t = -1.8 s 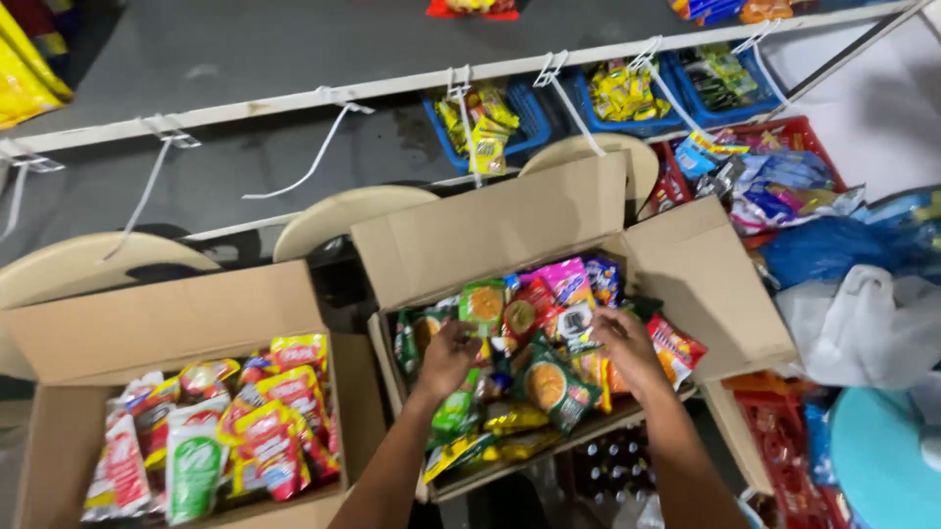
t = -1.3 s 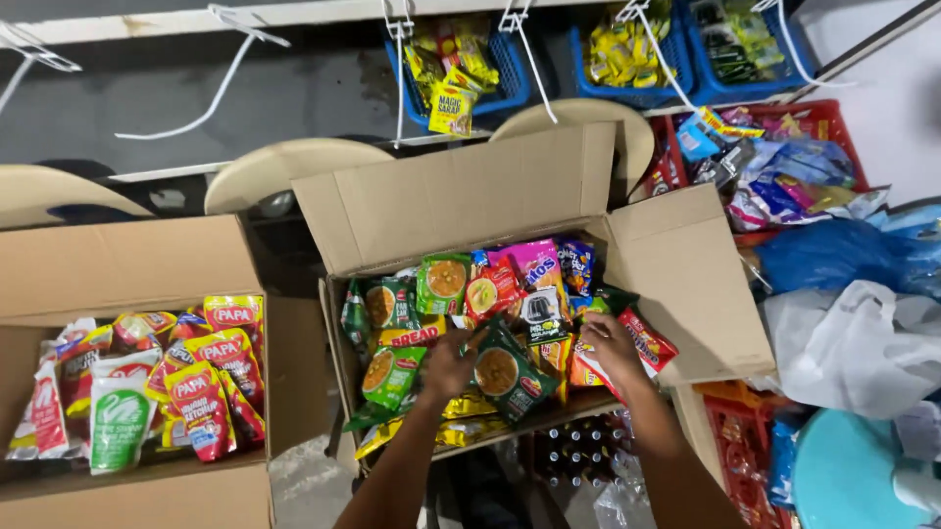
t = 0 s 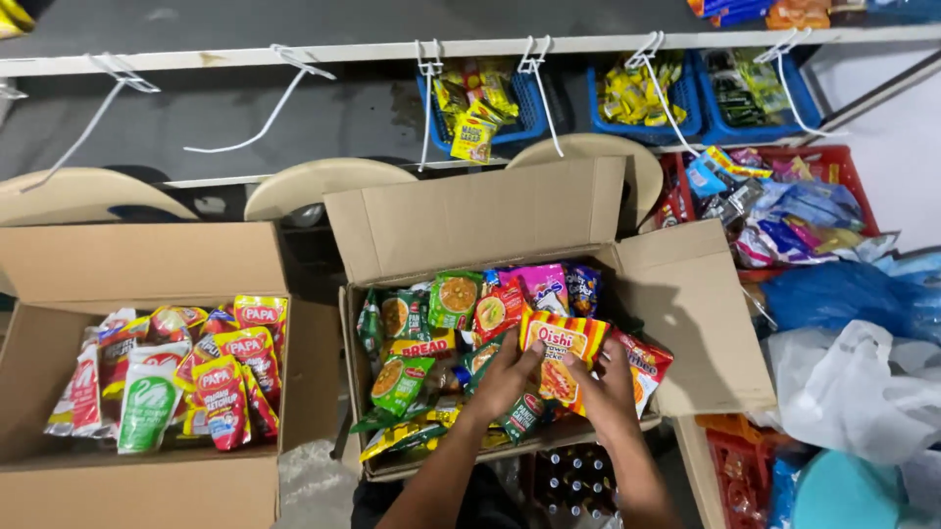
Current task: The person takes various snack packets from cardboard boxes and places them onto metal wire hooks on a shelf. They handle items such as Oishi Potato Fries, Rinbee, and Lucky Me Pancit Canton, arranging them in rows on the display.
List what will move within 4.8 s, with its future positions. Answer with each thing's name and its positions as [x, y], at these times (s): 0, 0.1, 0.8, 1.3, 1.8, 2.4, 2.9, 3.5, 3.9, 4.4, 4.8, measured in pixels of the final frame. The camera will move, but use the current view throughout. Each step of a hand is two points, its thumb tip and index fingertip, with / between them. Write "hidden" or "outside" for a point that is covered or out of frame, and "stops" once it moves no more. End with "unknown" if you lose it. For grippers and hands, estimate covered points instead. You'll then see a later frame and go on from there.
Oishi Prawn Crackers red-and-yellow striped packet: [559, 357] [549, 350] [391, 278] [247, 14] outside outside outside outside outside stops
left hand: [540, 345]/[538, 332] [526, 342]/[529, 334] [317, 318]/[274, 258] [127, 33]/outside outside outside outside outside outside [312, 181]/[296, 114] [439, 321]/[433, 274]
right hand: [568, 357]/[585, 336] [558, 351]/[570, 328] [370, 308]/[380, 257] [216, 35]/outside outside outside outside outside [198, 72]/[196, 21] [456, 219]/[456, 172] [572, 308]/[577, 273]

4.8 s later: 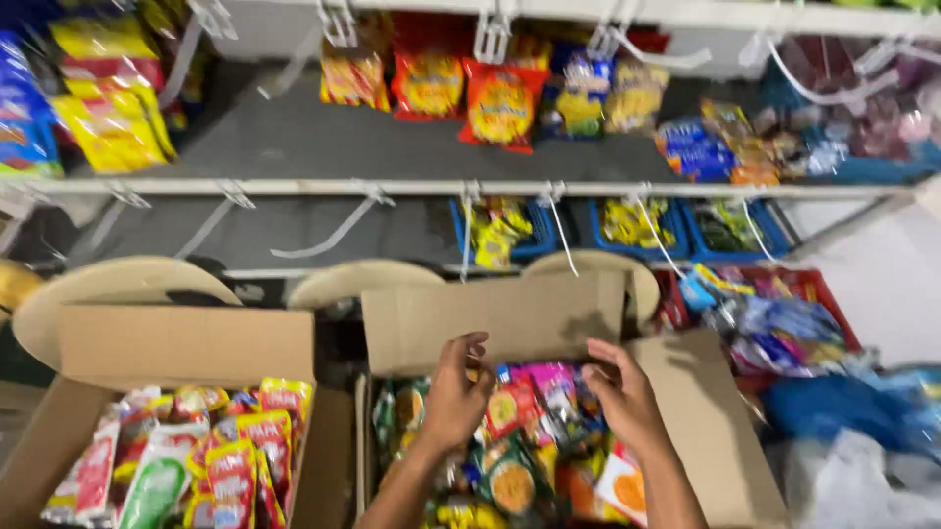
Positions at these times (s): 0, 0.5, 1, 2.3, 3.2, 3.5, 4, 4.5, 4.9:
Rinbee red-and-white snack packet: [623, 485] [623, 485] [623, 485] [627, 455] [441, 355] [346, 331] [250, 158] [275, 66] [302, 43]
left hand: [486, 373]/[483, 337] [483, 449]/[475, 426] [475, 451]/[472, 443] [620, 475]/[600, 442] [431, 373]/[414, 367] [348, 352]/[327, 322] [263, 199]/[242, 175] [271, 99]/[257, 82] [291, 78]/[285, 58]
right hand: [588, 372]/[591, 345] [601, 430]/[607, 411] [579, 445]/[584, 429] [628, 475]/[645, 476] [465, 370]/[468, 355] [393, 355]/[398, 323] [322, 193]/[336, 164] [332, 100]/[344, 76] [348, 75]/[356, 64]

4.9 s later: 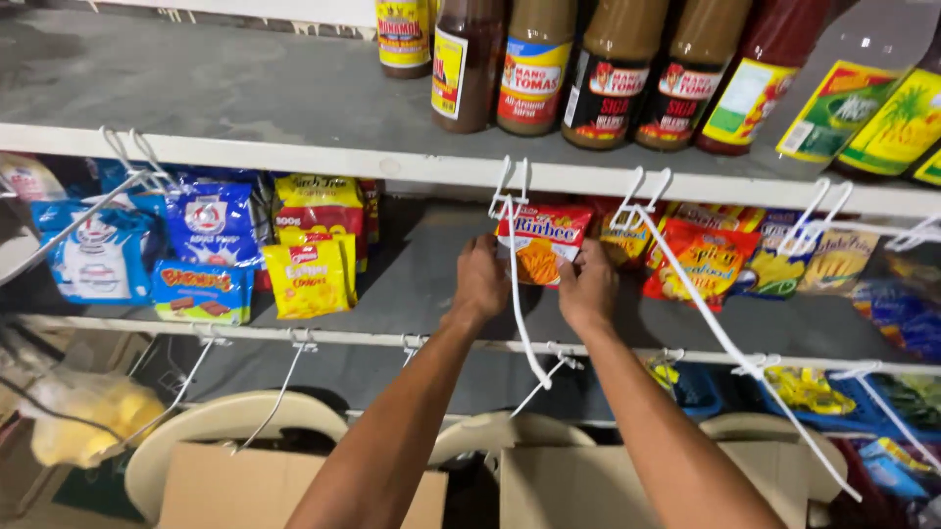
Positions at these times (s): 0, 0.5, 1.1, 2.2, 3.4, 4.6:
left hand: [502, 263]/[496, 243] [482, 231]/[495, 229] [500, 249]/[488, 241] outside outside outside
right hand: [560, 261]/[571, 251] [553, 246]/[563, 236] [549, 262]/[558, 234] outside outside outside

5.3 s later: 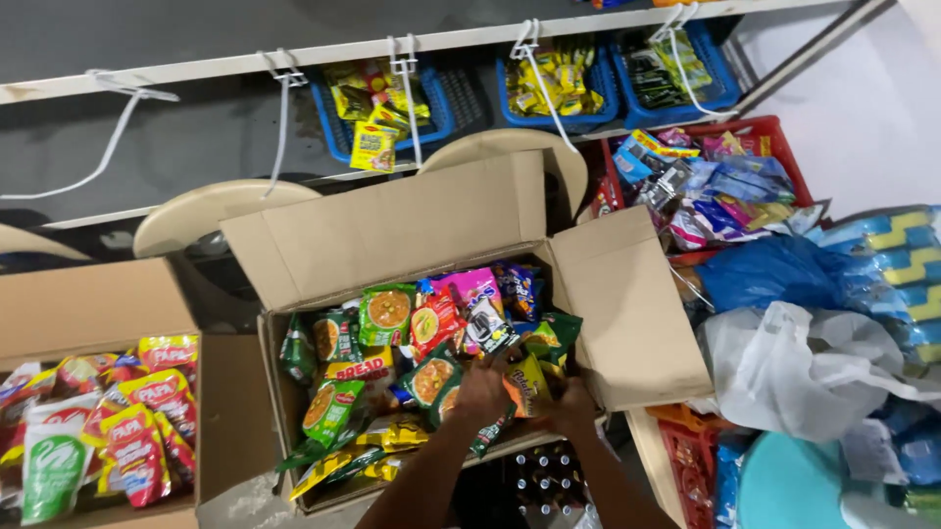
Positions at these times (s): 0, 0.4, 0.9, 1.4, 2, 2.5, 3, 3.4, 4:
Oishi Potato Fries yellow-and-orange packet: [526, 386] [524, 369] [542, 359] [415, 372] [51, 333] outside outside outside outside
left hand: [500, 382]/[501, 361] [517, 389]/[516, 361] [537, 379]/[517, 333] [400, 410]/[351, 358] outside outside outside outside outside
right hand: [532, 405]/[537, 385] [520, 396]/[541, 364] [554, 365]/[578, 328] [441, 393]/[453, 339] [104, 375]/[123, 304] outside outside outside outside

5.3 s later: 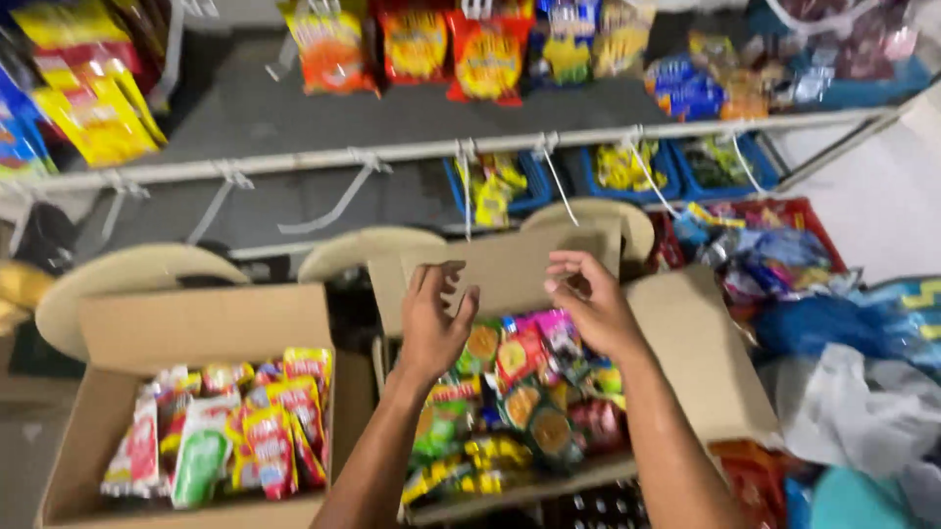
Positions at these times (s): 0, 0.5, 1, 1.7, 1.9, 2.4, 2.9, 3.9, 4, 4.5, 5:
Lucky Me dark green noodle packet: [551, 433] [551, 433] [551, 433] [551, 433] [551, 433] [551, 433] [539, 409] [535, 388] [509, 382] [362, 408] [334, 425]
left hand: [473, 293]/[462, 266] [556, 352]/[554, 340] [552, 345]/[544, 375] [674, 375]/[666, 346] [652, 381]/[642, 340] [506, 399]/[497, 386] [562, 413]/[531, 396] [533, 395]/[524, 384] [503, 389]/[492, 378] [335, 425]/[335, 401] [305, 445]/[303, 424]
right hand: [550, 289]/[552, 260] [654, 355]/[650, 341] [673, 388]/[675, 377] [644, 384]/[629, 379] [688, 335]/[632, 341] [576, 382]/[578, 379] [567, 427]/[567, 422] [559, 387]/[550, 366] [531, 381]/[522, 357] [374, 413]/[375, 387] [343, 430]/[346, 408]

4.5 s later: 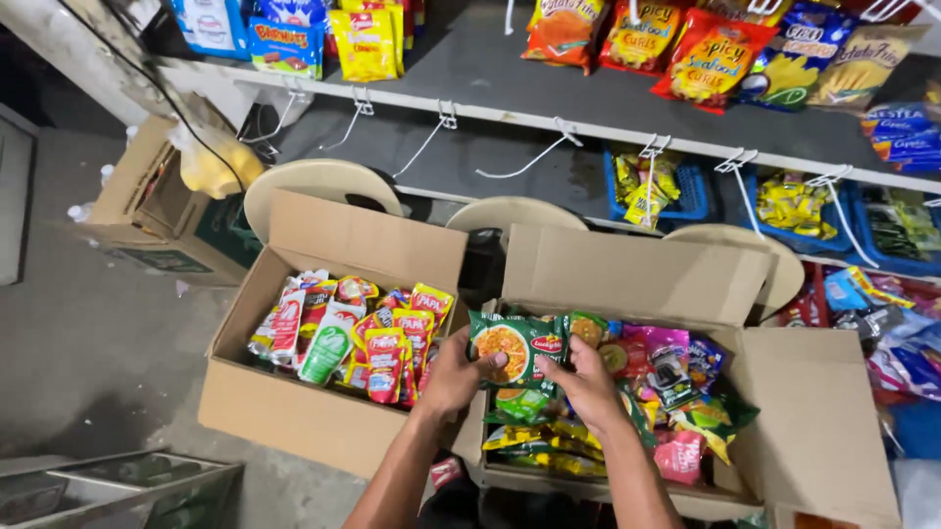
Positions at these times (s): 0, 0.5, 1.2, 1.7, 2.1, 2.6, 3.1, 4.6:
Lucky Me dark green noodle packet: [518, 351] [489, 358] [428, 341] [346, 319] [345, 304] [369, 179] [429, 19] hidden
left hand: [506, 357]/[505, 337] [477, 365]/[474, 347] [410, 342]/[412, 328] [324, 316]/[332, 302] [321, 299]/[330, 284] [325, 178]/[319, 168] [392, 24]/outside [458, 12]/outside
right hand: [537, 359]/[537, 338] [508, 364]/[508, 347] [446, 348]/[449, 333] [359, 325]/[369, 312] [356, 310]/[366, 294] [390, 196]/[400, 172] [454, 44]/[460, 19] outside

